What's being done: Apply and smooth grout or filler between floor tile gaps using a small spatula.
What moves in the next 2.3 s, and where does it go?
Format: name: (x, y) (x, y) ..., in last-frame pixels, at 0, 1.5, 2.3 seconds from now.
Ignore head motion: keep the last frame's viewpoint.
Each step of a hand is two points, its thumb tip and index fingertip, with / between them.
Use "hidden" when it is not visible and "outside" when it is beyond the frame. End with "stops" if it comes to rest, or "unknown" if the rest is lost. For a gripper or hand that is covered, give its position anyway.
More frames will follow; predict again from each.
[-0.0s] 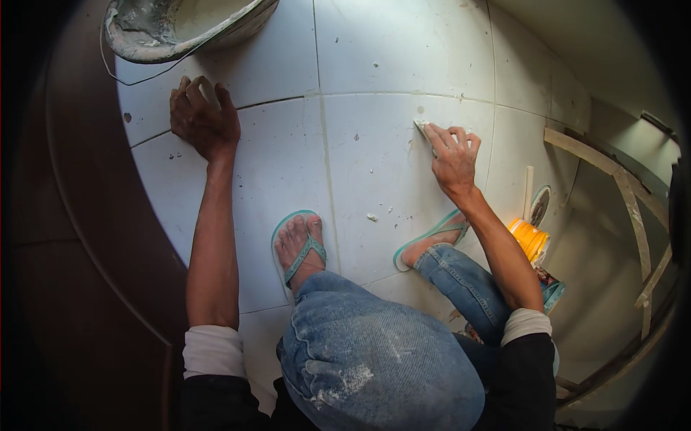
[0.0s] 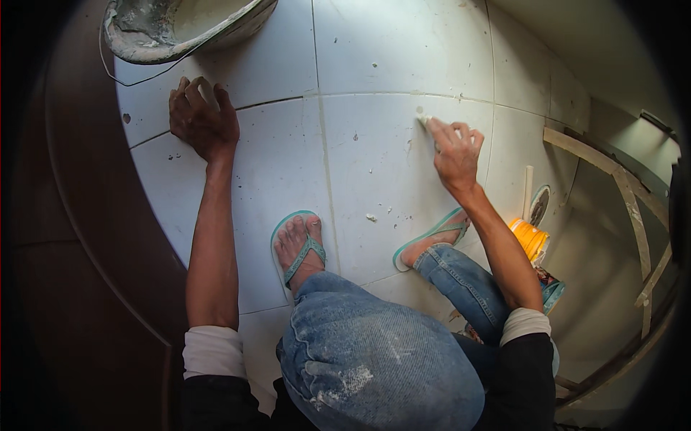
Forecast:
small grout spatula: (424, 123) (424, 83) (430, 104)
right hand: (446, 139)/(431, 117) (445, 101)/(431, 80) (444, 118)/(428, 102)

